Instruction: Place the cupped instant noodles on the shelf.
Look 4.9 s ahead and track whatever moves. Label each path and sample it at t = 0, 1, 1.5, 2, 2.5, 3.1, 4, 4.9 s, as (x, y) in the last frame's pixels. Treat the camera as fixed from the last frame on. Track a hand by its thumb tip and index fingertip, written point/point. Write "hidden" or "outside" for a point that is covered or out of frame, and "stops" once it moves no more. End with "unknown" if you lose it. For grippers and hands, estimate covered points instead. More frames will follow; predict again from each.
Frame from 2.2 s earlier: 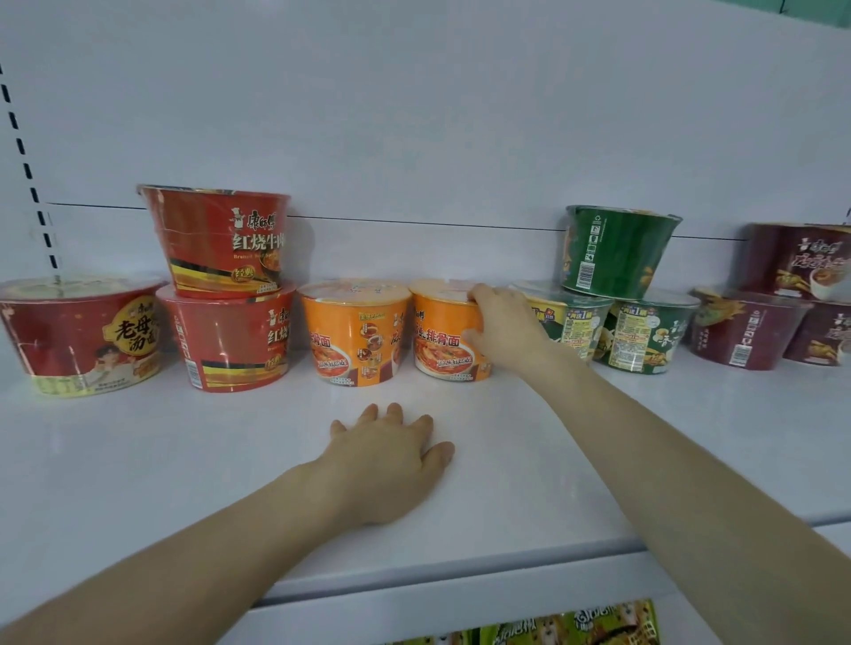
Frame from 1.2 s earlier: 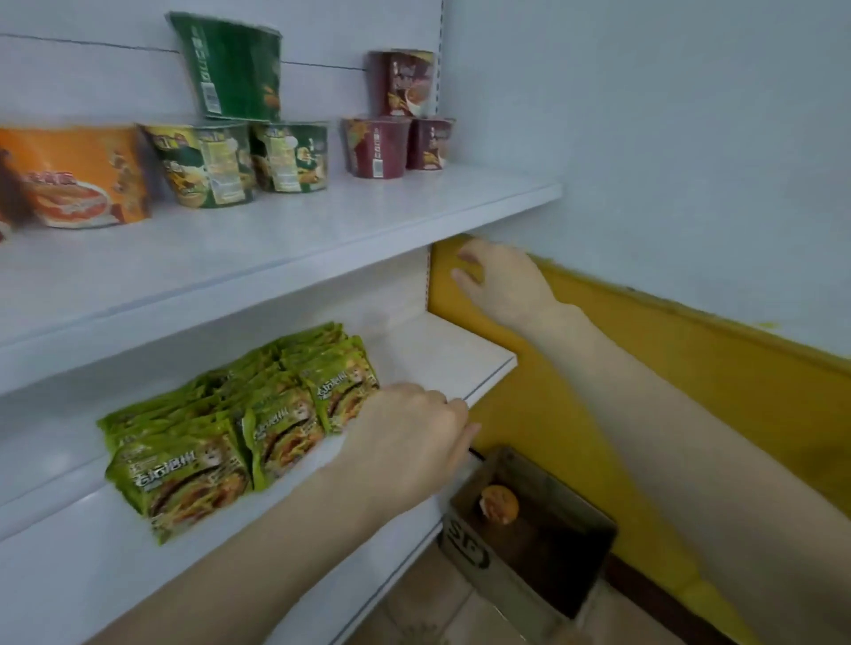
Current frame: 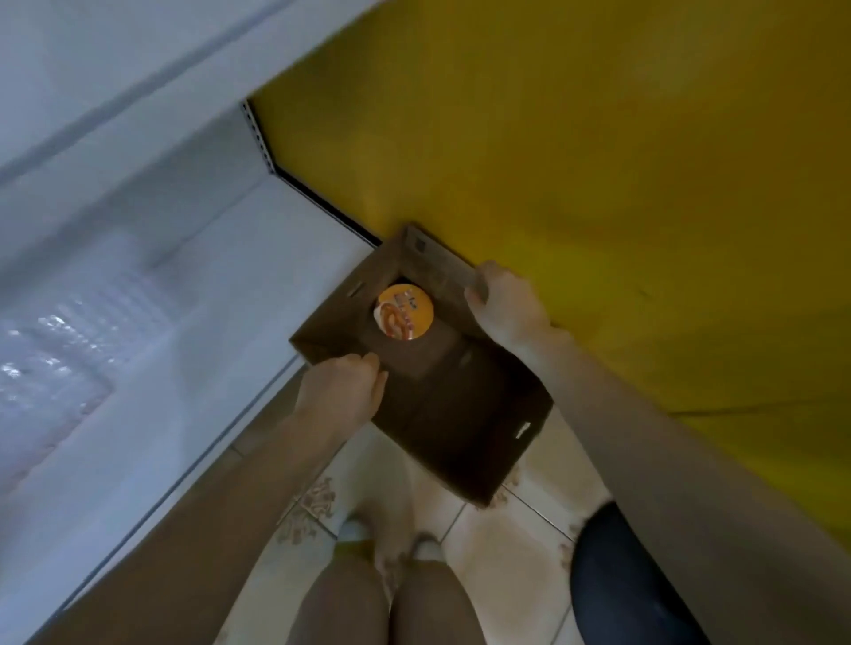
orange noodle cup: (403, 313) (405, 312) (416, 317) (487, 208) hidden hidden hidden hidden
left hand: (388, 357)/(375, 366) (387, 321)/(378, 308) (401, 329)/(385, 317) (441, 344)/(391, 249) unknown
right hand: (467, 283)/(475, 267) (421, 308)/(430, 307) (452, 307)/(450, 309) (595, 128)/(579, 164) unknown

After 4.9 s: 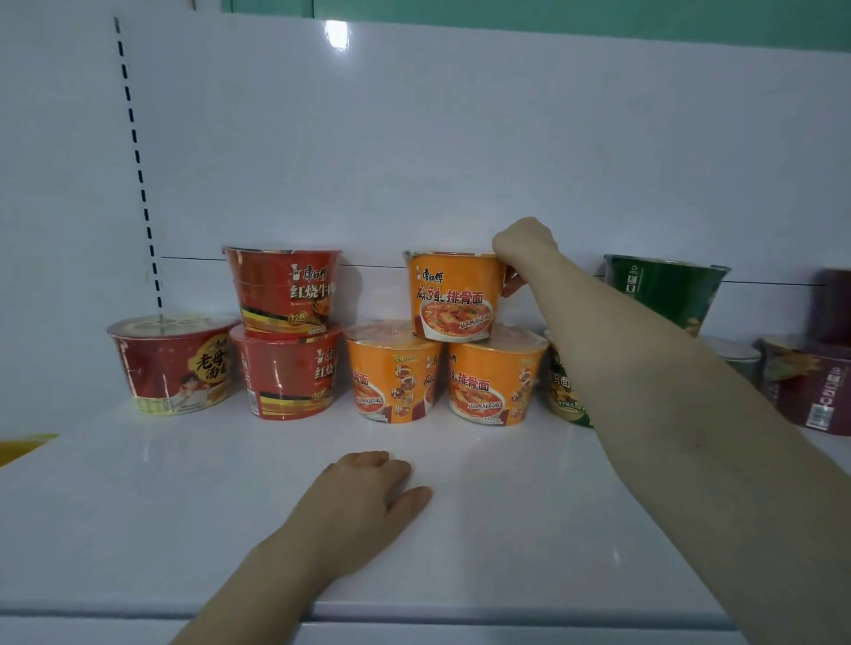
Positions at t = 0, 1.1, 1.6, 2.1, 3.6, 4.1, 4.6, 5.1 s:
red and cream noodle cup: (177, 363) (177, 363) (177, 363) (177, 363) (157, 368) (171, 364) (165, 363) (165, 357)
left hand: (433, 479)/(423, 449) (394, 460)/(380, 451) (118, 426)/(127, 412) (119, 395)/(112, 378) (143, 404)/(143, 368) (161, 396)/(153, 365) (145, 400)/(132, 393) (101, 440)/(132, 419)
right hand: (509, 252)/(500, 264) (404, 261)/(400, 263) (178, 281)/(185, 282) (136, 299)/(164, 303) (127, 349)/(128, 339) (142, 348)/(149, 332) (143, 345)/(148, 326) (166, 292)/(177, 276)

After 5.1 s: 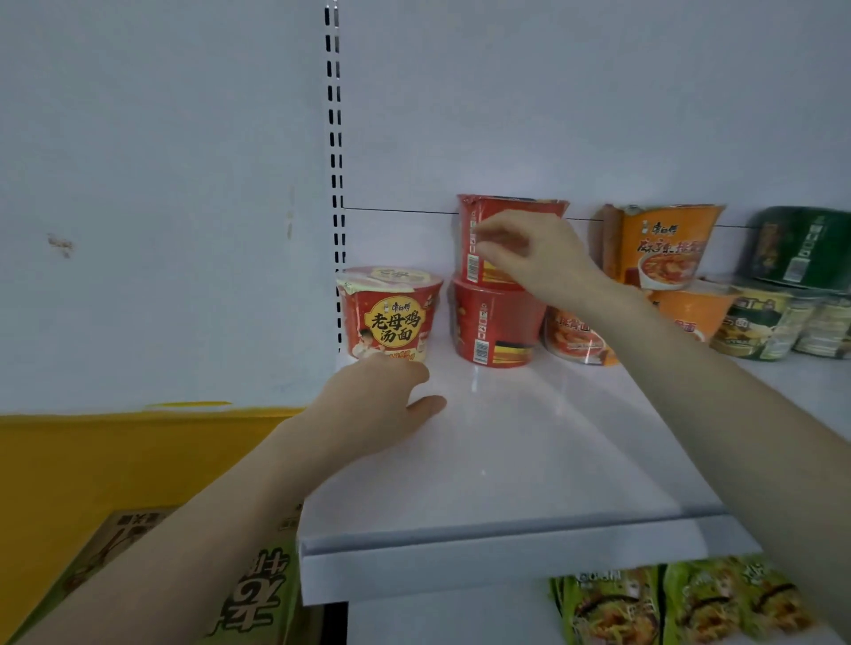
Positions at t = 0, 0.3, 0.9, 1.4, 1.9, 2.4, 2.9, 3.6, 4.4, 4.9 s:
red noodle cup: (499, 239) (499, 239) (507, 241) (526, 228) (540, 221) (535, 221) (532, 221) (512, 242) stops
left hand: (448, 388)/(429, 370) (508, 384)/(488, 363) (507, 309)/(503, 292) (516, 292)/(527, 274) (531, 301)/(535, 275) (511, 297)/(517, 278) (509, 298)/(512, 279) (521, 395)/(493, 390) stops
right hand: (481, 242)/(471, 226) (564, 236)/(558, 221) (545, 231)/(539, 191) (557, 203)/(553, 190) (568, 193)/(566, 180) (563, 194)/(560, 182) (557, 193)/(556, 180) (513, 205)/(516, 184) (546, 205)/(534, 194) (546, 206)/(535, 193)

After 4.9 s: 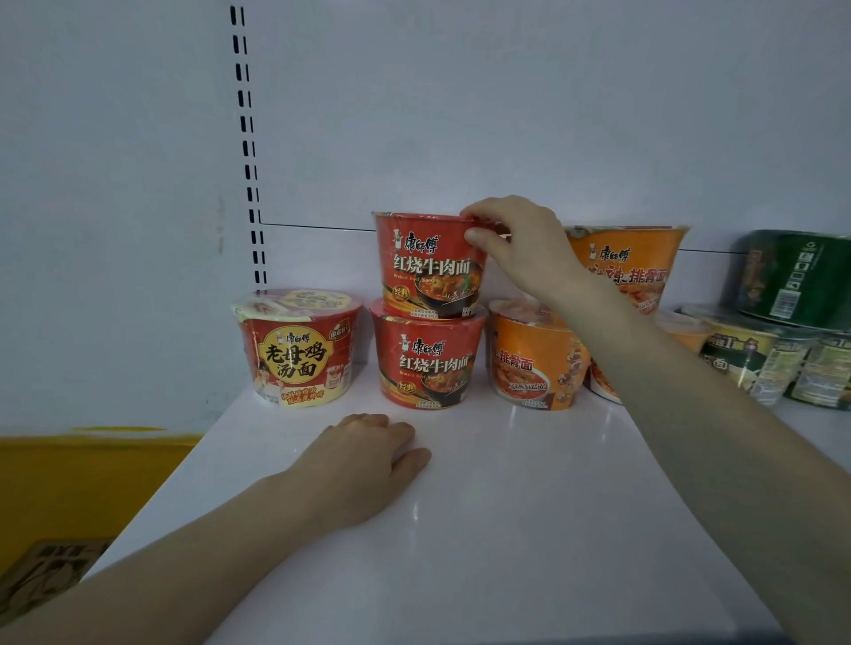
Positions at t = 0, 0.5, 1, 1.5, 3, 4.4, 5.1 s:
orange noodle cup: (625, 269) (625, 269) (625, 269) (625, 269) (651, 253) (643, 254) (657, 248)
orange noodle cup: (537, 355) (537, 355) (537, 355) (537, 355) (568, 362) (576, 358) (596, 362)
left hand: (429, 444)/(412, 431) (430, 442)/(412, 431) (507, 465)/(473, 452) (642, 487)/(597, 471) (604, 319)/(583, 314) (582, 327)/(583, 307) (608, 303)/(574, 266)
right hand: (468, 225)/(460, 209) (472, 226)/(464, 208) (573, 216)/(561, 216) (749, 252)/(731, 247) (678, 224)/(689, 190) (669, 225)/(678, 194) (690, 220)/(695, 191)

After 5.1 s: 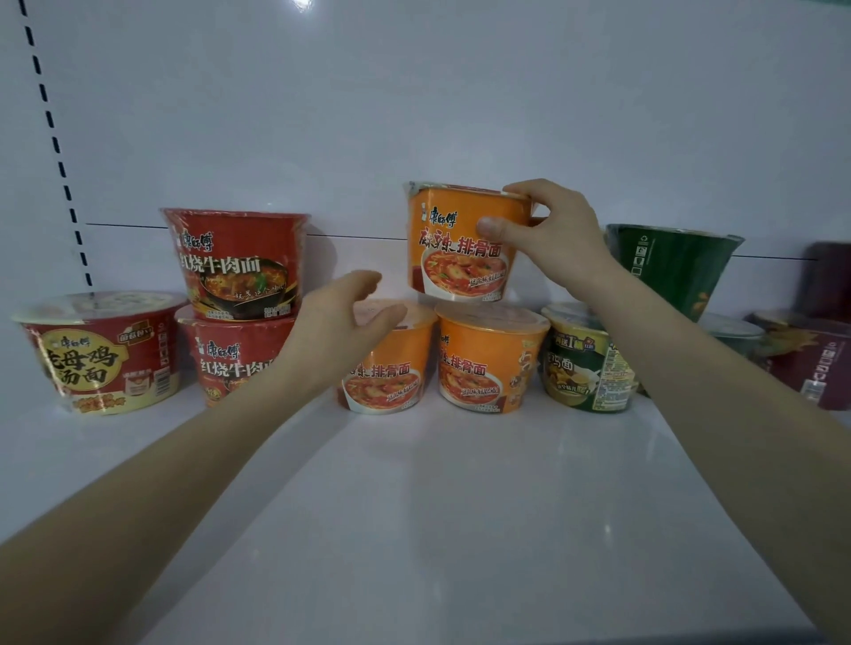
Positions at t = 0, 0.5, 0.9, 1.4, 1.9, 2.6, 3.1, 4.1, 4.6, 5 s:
orange noodle cup: (467, 243) (421, 253) (405, 244) (403, 246) (403, 248) (405, 252) (400, 254) (437, 241) (454, 242) (435, 271)
left hand: (400, 301)/(380, 263) (425, 267)/(388, 235) (409, 258)/(378, 238) (412, 262)/(376, 241) (411, 263)/(375, 240) (408, 268)/(376, 244) (407, 269)/(373, 245) (436, 257)/(409, 231) (470, 345)/(458, 323) (472, 465)/(477, 435)
right hand: (480, 212)/(500, 184) (505, 196)/(493, 183) (473, 340)/(472, 318) (505, 338)/(486, 320) (515, 338)/(489, 324) (511, 335)/(486, 323) (504, 332)/(481, 321) (496, 189)/(494, 162) (484, 199)/(498, 183) (458, 231)/(472, 212)

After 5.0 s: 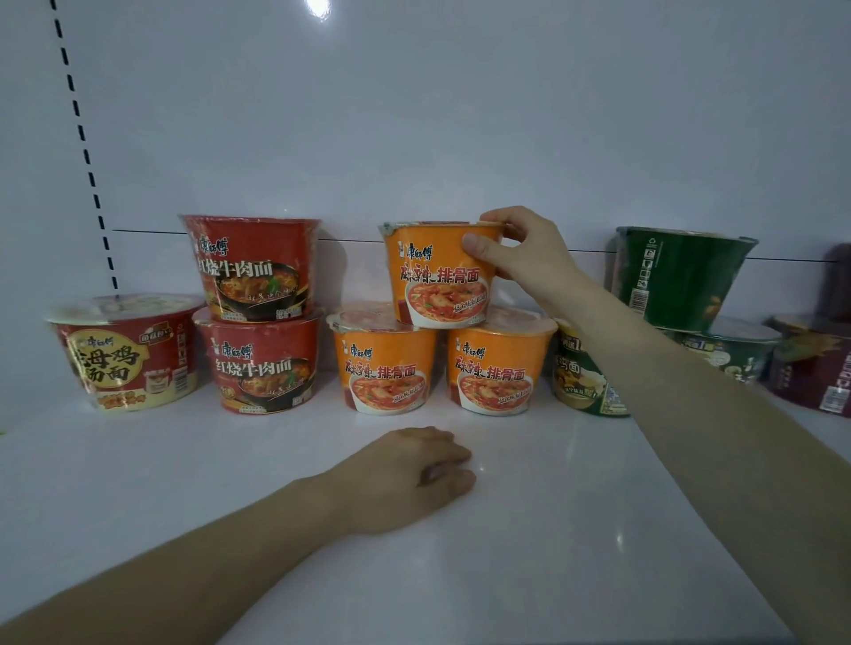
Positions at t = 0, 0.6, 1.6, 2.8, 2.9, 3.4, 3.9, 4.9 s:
green noodle cup: (679, 278) (679, 278) (679, 278) (713, 272) (718, 266) (716, 265) (721, 260) (719, 258)
green noodle cup with yellow label: (589, 374) (589, 374) (589, 374) (652, 375) (651, 375) (648, 368) (651, 365) (671, 367)
left hand: (475, 466)/(482, 436) (476, 466)/(484, 438) (719, 518)/(666, 460) (673, 344)/(665, 326) (691, 340)/(671, 317) (643, 347)/(632, 324) (641, 342)/(635, 322) (762, 258)/(664, 231)
right hand: (463, 234)/(478, 216) (466, 237)/(483, 217) (770, 301)/(748, 302) (734, 241)/(759, 223) (737, 236)/(763, 218) (740, 235)/(759, 220) (741, 232)/(762, 217) (812, 245)/(800, 214)

